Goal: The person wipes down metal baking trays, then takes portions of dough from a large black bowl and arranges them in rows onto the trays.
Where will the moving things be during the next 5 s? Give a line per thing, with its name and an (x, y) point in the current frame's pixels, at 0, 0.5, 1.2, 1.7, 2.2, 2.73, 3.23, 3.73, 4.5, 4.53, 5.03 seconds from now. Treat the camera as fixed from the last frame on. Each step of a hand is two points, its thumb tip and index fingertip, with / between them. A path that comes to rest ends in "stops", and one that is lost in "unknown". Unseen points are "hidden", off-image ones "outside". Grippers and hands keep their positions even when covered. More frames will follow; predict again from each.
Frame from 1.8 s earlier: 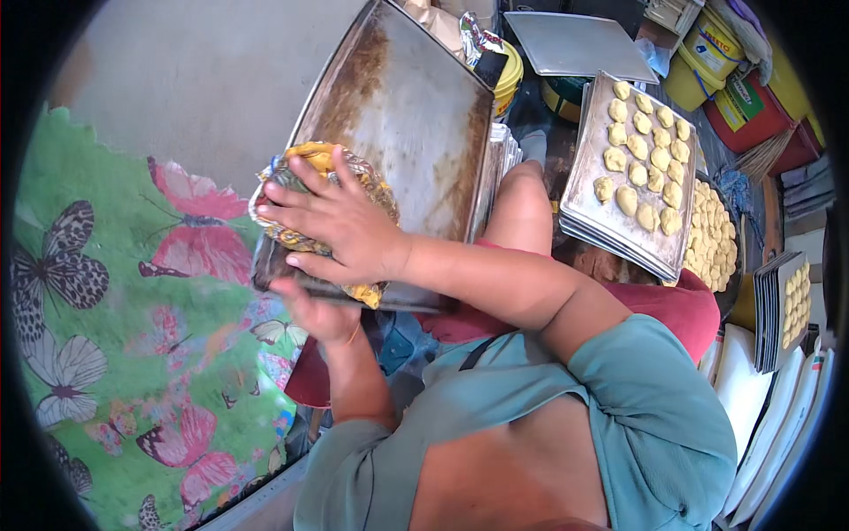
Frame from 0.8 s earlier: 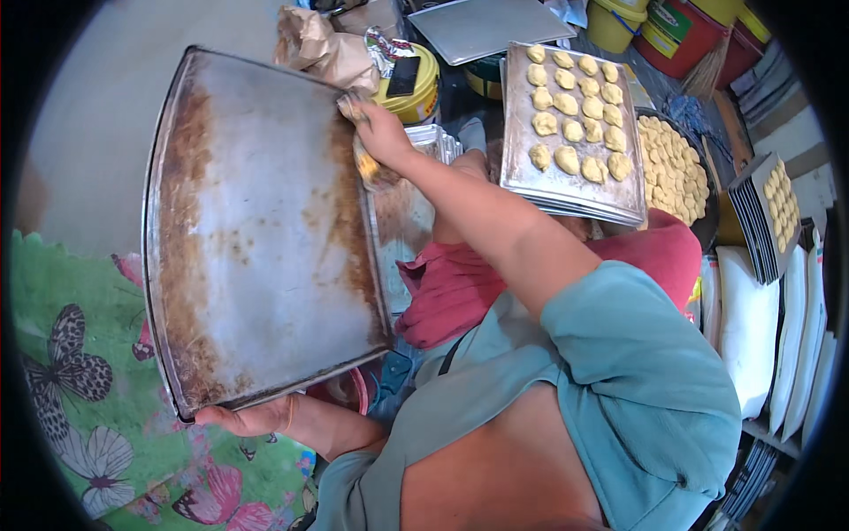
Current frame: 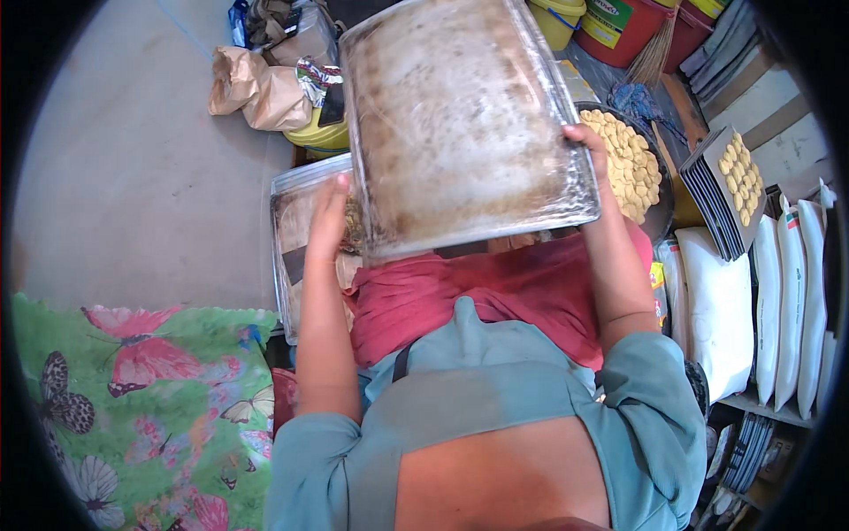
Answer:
metal baking tray: (462, 126) (507, 128) (499, 132) (499, 132) (505, 130) (504, 137) (511, 131) (505, 136) (503, 126) (513, 128) (519, 127)
round multicolored rag: (350, 223) (350, 223) (335, 228) (386, 114) (502, 149) (572, 134) (426, 71) (502, 70) (466, 134) (464, 142) (316, 188)
left hand: (348, 176)/(330, 166) (440, 157)/(434, 141) (340, 248)/(342, 234) (392, 158)/(388, 142) (430, 132)/(412, 123) (448, 150)/(428, 135) (448, 151)/(428, 135) (447, 144)/(434, 130) (435, 135)/(423, 125) (423, 133)/(423, 127) (304, 171)/(297, 161)
right hand: (566, 124)/(538, 112) (573, 151)/(575, 139) (593, 129)/(582, 136) (460, 132)/(437, 136) (494, 168)/(503, 131) (561, 151)/(571, 127) (405, 76)/(416, 67) (482, 80)/(492, 64) (445, 159)/(448, 134) (437, 162)/(441, 141) (424, 172)/(428, 137)

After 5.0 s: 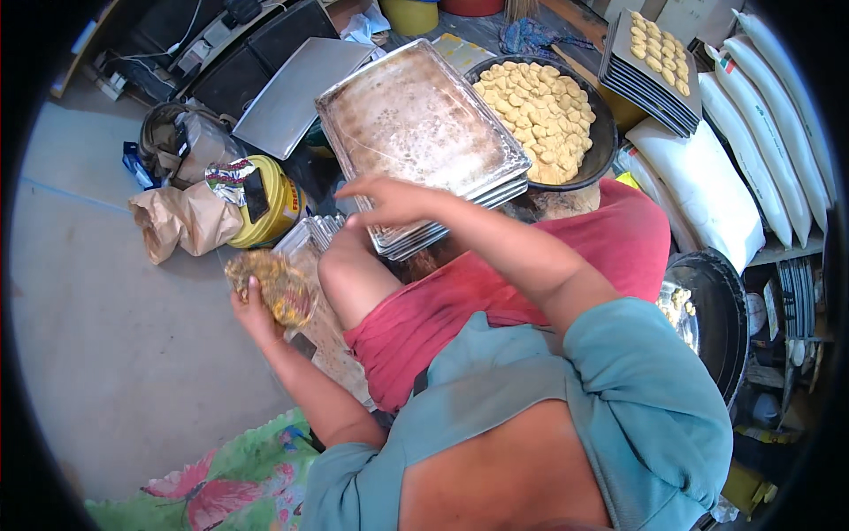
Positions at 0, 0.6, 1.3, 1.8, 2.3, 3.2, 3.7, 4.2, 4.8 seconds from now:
round multicolored rag: (273, 285) (292, 311) stops
clump of dough pieces: hidden hidden hidden hidden hidden hidden (540, 163) (531, 157) (547, 64)
left hand: (256, 275)/(246, 268) (363, 208)/(356, 208) (527, 95)/(511, 93) (529, 131)/(508, 124) (516, 130)/(501, 132) (542, 141)/(517, 149) (543, 174)/(523, 158) (515, 172)/(512, 152) (528, 69)/(529, 55)
right hand: (354, 225)/(342, 189) (483, 138)/(489, 131) (561, 141)/(577, 143) (532, 150)/(548, 146) (530, 159)/(533, 144) (545, 155)/(560, 154) (545, 169)/(556, 163) (539, 173)/(546, 146) (546, 68)/(546, 49)

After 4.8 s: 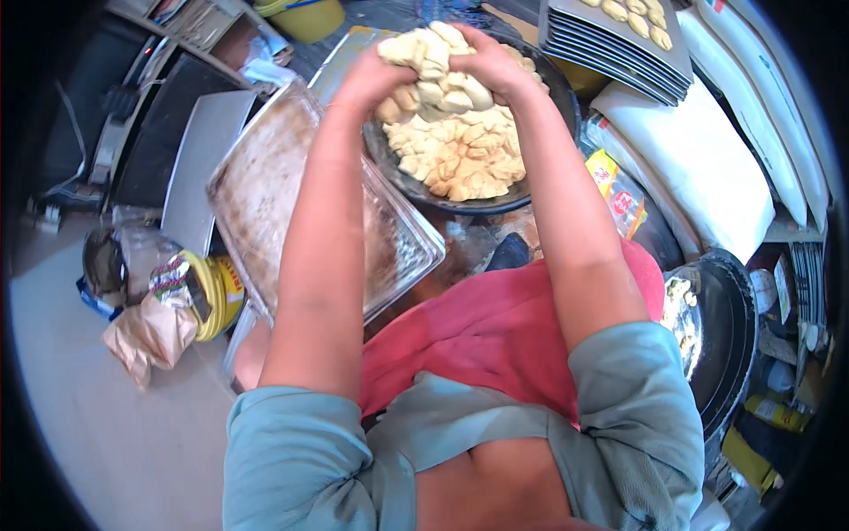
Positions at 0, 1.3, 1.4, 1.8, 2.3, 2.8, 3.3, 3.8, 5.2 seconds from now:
metal baking tray: (305, 212) (332, 208) (332, 208) (308, 221) (300, 232) stops
clump of dough pieces: (431, 69) (295, 254) stops
dough piece: hidden hidden hidden hidden (230, 203) (218, 188) (219, 182) (220, 186) (215, 194)
dough piece: hidden hidden hidden hidden (244, 184) (232, 167) hidden hidden (226, 176)
left hand: (415, 77)/(414, 53) (247, 243)/(263, 228) (249, 242)/(262, 229) (251, 241)/(229, 230) (244, 201)/(241, 191) (227, 188)/(224, 182) (235, 186)/(231, 179) (254, 179)/(245, 163) (252, 208)/(243, 202)
right hand: (442, 67)/(440, 33) (342, 118)/(351, 109) (345, 120)/(355, 110) (297, 144)/(290, 114) (249, 172)/(248, 162) (252, 164)/(244, 141) (245, 169)/(234, 153) (279, 170)/(271, 154) (255, 195)/(258, 168)

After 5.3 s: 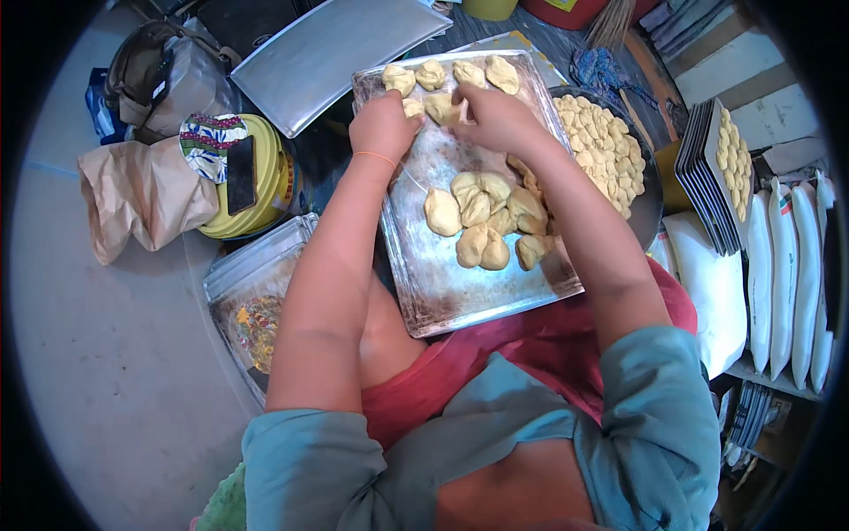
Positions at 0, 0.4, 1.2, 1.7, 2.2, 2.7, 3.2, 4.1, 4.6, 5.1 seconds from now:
dough piece: hidden hidden (509, 131) (517, 109) stops
dough piece: (442, 212) (442, 212) (442, 212) (436, 183) (431, 175) (425, 167) (420, 159) stops
left hand: (421, 125)/(401, 110) (447, 126)/(449, 110) (476, 122)/(470, 107) (439, 189)/(439, 169) (434, 163)/(436, 143) (470, 170)/(466, 157) (484, 179)/(490, 146) (446, 206)/(435, 176) (474, 214)/(482, 190) (509, 218)/(505, 198)
right hand: (453, 141)/(462, 116) (488, 119)/(487, 106) (507, 137)/(511, 123) (517, 159)/(521, 138) (477, 203)/(480, 173) (540, 140)/(541, 119) (531, 173)/(540, 150) (495, 191)/(501, 165) (514, 191)/(518, 180) (557, 209)/(558, 195)

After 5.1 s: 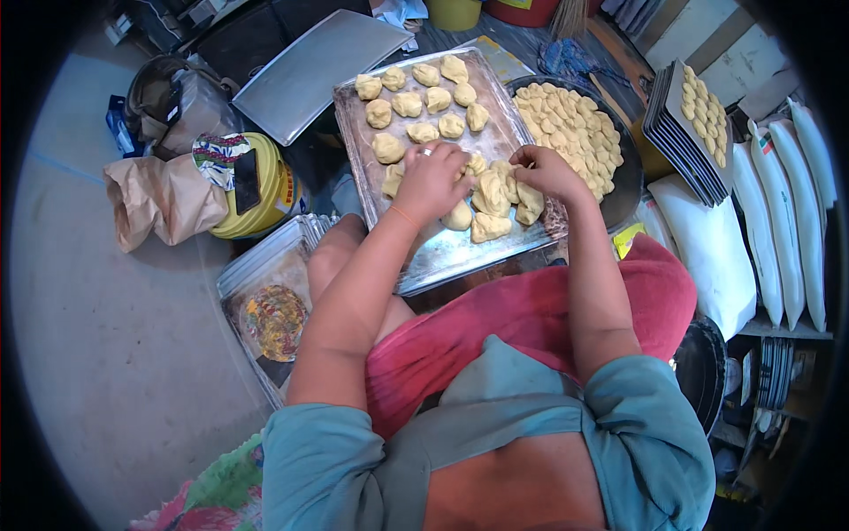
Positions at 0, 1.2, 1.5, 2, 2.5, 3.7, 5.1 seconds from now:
left hand: (468, 184)/(463, 167) (456, 197)/(456, 171) (449, 227)/(456, 212) (449, 222)/(455, 207) (418, 223)/(421, 212) (412, 188)/(397, 163) (398, 152)/(393, 135)
right hand: (515, 172)/(516, 161) (512, 225)/(511, 183) (539, 207)/(538, 180) (512, 156)/(516, 125) (483, 213)/(481, 189) (483, 164)/(481, 140) (423, 146)/(425, 124)

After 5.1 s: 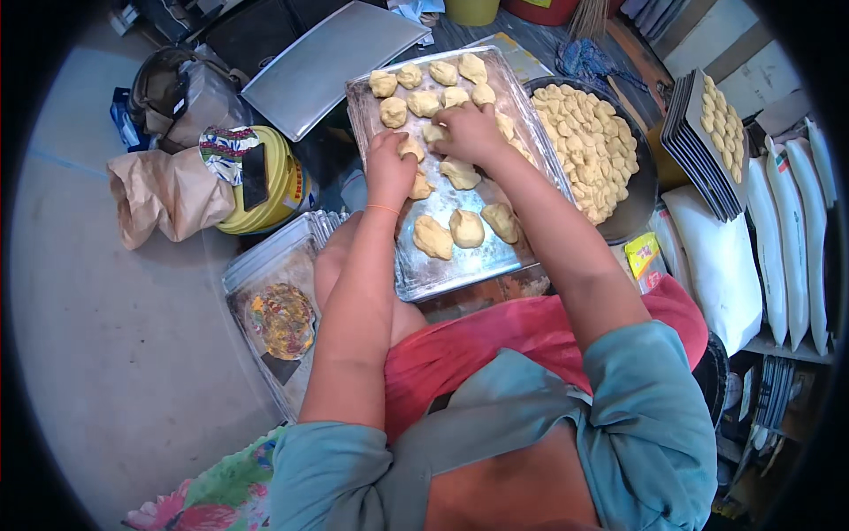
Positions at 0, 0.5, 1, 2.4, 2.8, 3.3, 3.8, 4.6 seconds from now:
left hand: (410, 153)/(406, 136) (457, 182)/(457, 163) (474, 235)/(472, 213) (424, 159)/(413, 142) (467, 244)/(469, 215) (448, 191)/(440, 168) (464, 191)/(461, 176) (434, 151)/(417, 135)
right hand: (437, 148)/(439, 125) (495, 173)/(491, 147) (510, 172)/(516, 144) (510, 142)/(515, 123) (527, 222)/(528, 191) (498, 205)/(497, 176) (484, 164)/(485, 152) (431, 109)/(428, 91)

